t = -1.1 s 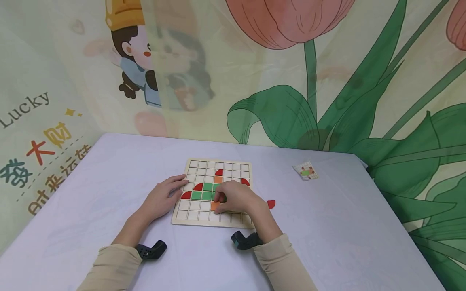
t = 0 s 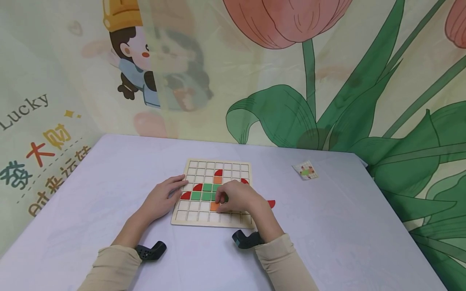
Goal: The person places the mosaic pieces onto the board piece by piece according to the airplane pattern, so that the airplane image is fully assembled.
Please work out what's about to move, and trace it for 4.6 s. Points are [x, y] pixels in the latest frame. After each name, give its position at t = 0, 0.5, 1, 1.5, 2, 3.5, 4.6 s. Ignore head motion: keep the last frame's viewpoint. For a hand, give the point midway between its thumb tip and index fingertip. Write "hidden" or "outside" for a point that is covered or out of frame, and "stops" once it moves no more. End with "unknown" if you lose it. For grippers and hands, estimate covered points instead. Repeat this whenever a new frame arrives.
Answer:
red quarter-circle mosaic piece: [272, 204] [272, 204] [272, 204] [272, 204] [266, 195] [264, 197] [237, 197]
right hand: [216, 210] [217, 209] [232, 197] [262, 200] [264, 198] [263, 198] [238, 199]

